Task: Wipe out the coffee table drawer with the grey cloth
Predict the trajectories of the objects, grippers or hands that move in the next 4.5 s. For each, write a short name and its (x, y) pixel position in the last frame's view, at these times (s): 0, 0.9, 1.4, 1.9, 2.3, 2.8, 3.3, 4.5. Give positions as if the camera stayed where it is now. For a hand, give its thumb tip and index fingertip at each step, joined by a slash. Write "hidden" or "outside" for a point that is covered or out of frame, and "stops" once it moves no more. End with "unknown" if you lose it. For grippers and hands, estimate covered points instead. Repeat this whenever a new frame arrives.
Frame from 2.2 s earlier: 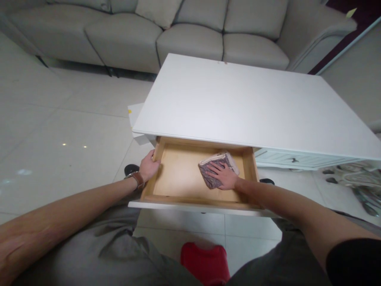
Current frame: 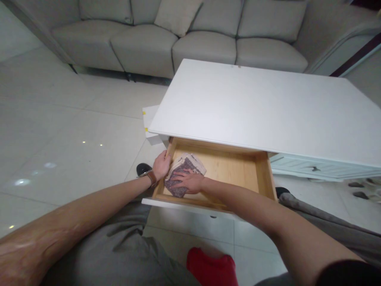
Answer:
grey patterned cloth: (184, 174) (182, 185) (197, 175) (202, 178) (206, 181) (226, 160) (241, 191) hidden
right hand: (187, 192)/(173, 188) (173, 192)/(170, 192) (189, 187)/(185, 187) unknown

